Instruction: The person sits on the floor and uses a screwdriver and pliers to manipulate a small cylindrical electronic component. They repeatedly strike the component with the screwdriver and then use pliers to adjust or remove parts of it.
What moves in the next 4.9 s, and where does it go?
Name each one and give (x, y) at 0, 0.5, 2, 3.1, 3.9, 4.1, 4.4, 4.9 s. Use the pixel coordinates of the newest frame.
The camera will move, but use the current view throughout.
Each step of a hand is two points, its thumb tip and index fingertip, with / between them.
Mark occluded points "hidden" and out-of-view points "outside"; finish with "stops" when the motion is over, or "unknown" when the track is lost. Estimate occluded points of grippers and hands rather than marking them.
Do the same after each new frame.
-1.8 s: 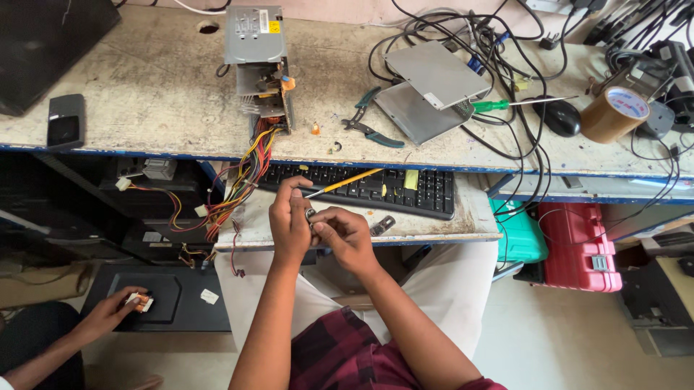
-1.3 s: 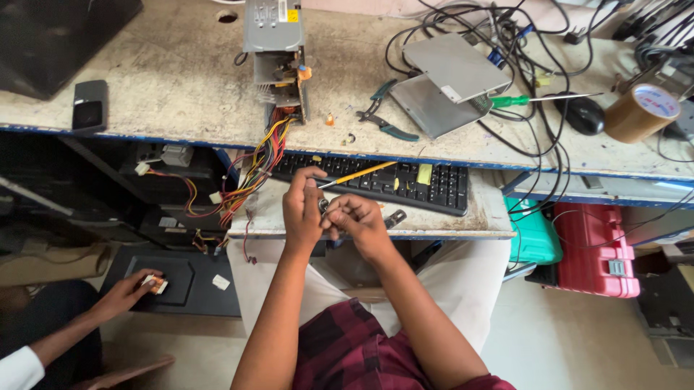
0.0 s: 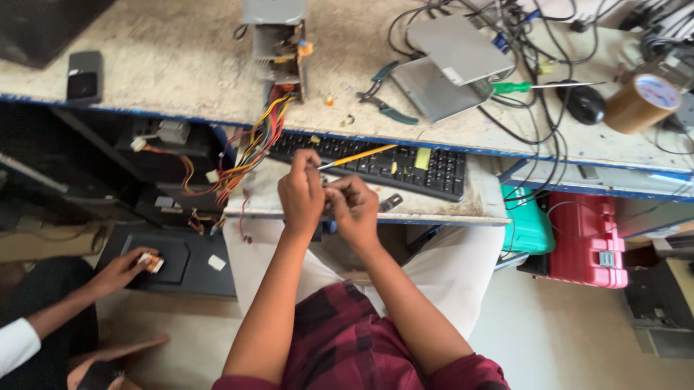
left hand: (310, 163)/(317, 159) (314, 167)/(318, 164) (322, 167)/(330, 167) (315, 167)/(323, 168) stops
right hand: (331, 190)/(331, 190) (336, 191)/(336, 191) (351, 187)/(351, 192) (334, 188)/(336, 191) (332, 196)/(333, 195) (331, 194)/(332, 193) (331, 194)/(331, 191) (340, 191)/(338, 188)

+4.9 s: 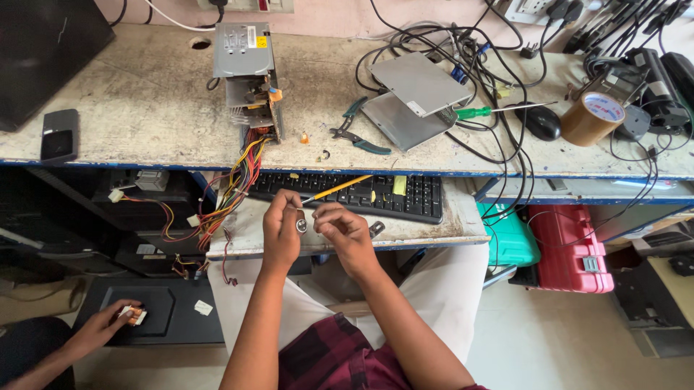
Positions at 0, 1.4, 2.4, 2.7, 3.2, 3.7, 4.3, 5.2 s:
long yellow screwdriver: (352, 182) (351, 183) (362, 203) (363, 215) (387, 236) (390, 282) (400, 202) (329, 133)
small cylindrical metal component: (301, 225) (302, 221) (271, 223) (276, 221) (278, 222) (281, 221) (290, 217) hidden
left hand: (294, 208)/(300, 209) (296, 204)/(303, 203) (252, 207)/(257, 204) (256, 204)/(263, 200) (258, 203)/(271, 201) (295, 221)/(292, 210) (276, 186)/(295, 224) (284, 206)/(299, 213)
right hand: (321, 227)/(319, 225) (336, 204)/(336, 184) (334, 214)/(326, 207) (336, 224)/(321, 213) (334, 238)/(330, 227) (331, 271)/(330, 242) (326, 219)/(333, 223) (281, 212)/(286, 206)

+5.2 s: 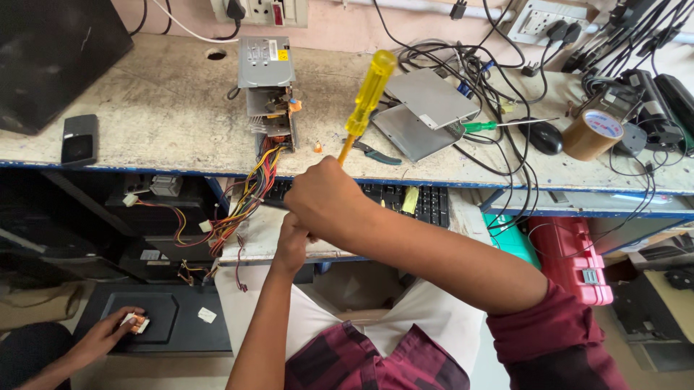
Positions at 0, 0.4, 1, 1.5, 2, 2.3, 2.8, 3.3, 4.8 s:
long yellow screwdriver: (349, 143) (325, 155) (306, 146) (308, 153) (313, 166) (321, 161) (309, 169) (320, 178) (326, 161)
left hand: (311, 212)/(323, 219) (299, 208)/(308, 230) (267, 206)/(318, 216) (261, 203)/(323, 202) (261, 206)/(324, 197) (263, 207)/(325, 201) (263, 207)/(324, 201) (270, 208)/(330, 213) (275, 206)/(336, 208)
right hand: (311, 217)/(316, 211) (292, 105)/(304, 82) (338, 72)/(312, 58) (342, 86)/(318, 87) (355, 103)/(331, 106) (378, 91)/(347, 94) (351, 119)/(329, 114) (372, 115)/(346, 115) (379, 24)/(354, 79)

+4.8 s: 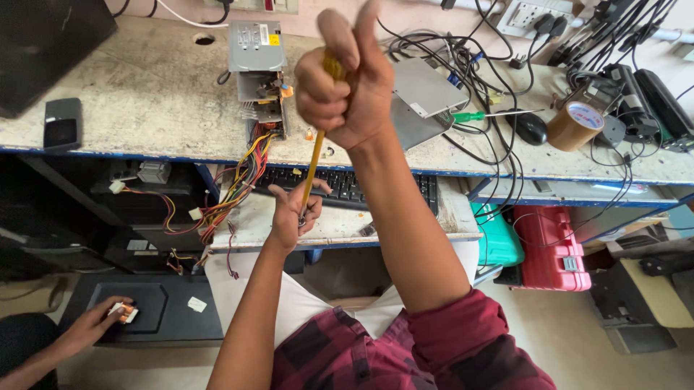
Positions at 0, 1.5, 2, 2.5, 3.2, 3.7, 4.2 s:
long yellow screwdriver: (320, 139) (247, 155) (270, 143) (311, 141) (310, 161) (283, 149) (303, 133)
left hand: (268, 187)/(327, 191) (252, 185)/(322, 196) (255, 186)/(321, 204) (264, 187)/(323, 205) (268, 189)/(331, 208) (268, 183)/(325, 198) (268, 185)/(326, 205)
right hand: (370, 6)/(347, 60) (207, 32)/(210, 88) (264, 12)/(251, 58) (340, 9)/(318, 36) (351, 44)/(329, 107) (257, 26)/(242, 42) (309, 6)/(287, 27)

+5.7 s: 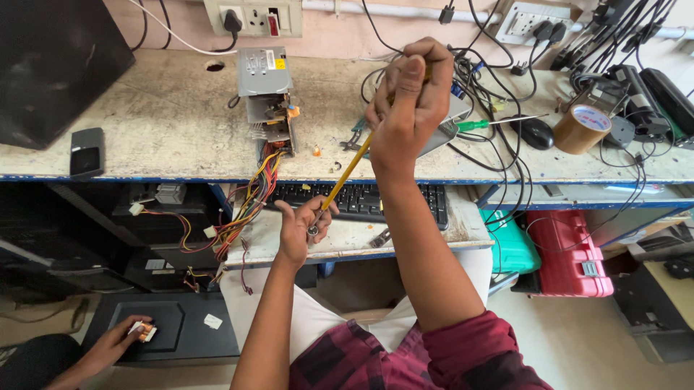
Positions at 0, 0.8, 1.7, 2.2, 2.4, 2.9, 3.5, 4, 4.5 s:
long yellow screwdriver: (362, 151) (352, 152) (347, 153) (342, 142) (328, 147) (322, 155) (332, 148) (319, 157) (315, 157)
left hand: (273, 203)/(333, 214) (278, 204)/(336, 214) (285, 204)/(337, 217) (287, 202)/(339, 215) (288, 200)/(339, 215) (300, 193)/(339, 213) (277, 201)/(337, 208) (279, 198)/(335, 209) (282, 196)/(335, 213)
right hand: (416, 61)/(406, 55) (406, 72)/(384, 85) (409, 62)/(382, 83) (374, 41)/(360, 60) (348, 29)/(334, 42) (322, 50)/(324, 62) (343, 32)/(346, 49) (313, 40)/(311, 45) (310, 44)/(309, 50)

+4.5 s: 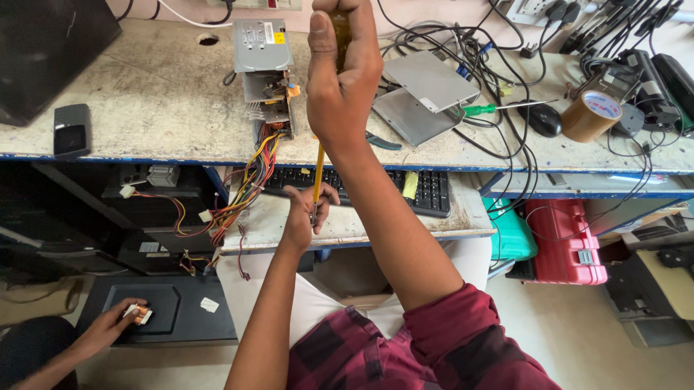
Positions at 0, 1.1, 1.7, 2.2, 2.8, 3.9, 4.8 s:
long yellow screwdriver: (322, 144) (307, 141) (287, 146) (290, 137) (310, 134) (426, 189) (482, 190)
small cylindrical metal component: (312, 219) (314, 219) (311, 218) (315, 224) (314, 223) (316, 220) (350, 223)
left hand: (283, 184)/(338, 202) (281, 177)/(334, 196) (283, 169)/(323, 195) (282, 175)/(325, 204) (278, 180)/(327, 203) (286, 199)/(333, 203) (354, 198)/(355, 198)
right hand: (319, 15)/(317, 22) (289, 32)/(283, 45) (235, 29)/(232, 35) (249, 19)/(260, 60) (284, 21)/(290, 15) (560, 172)/(527, 158) (592, 186)/(561, 171)

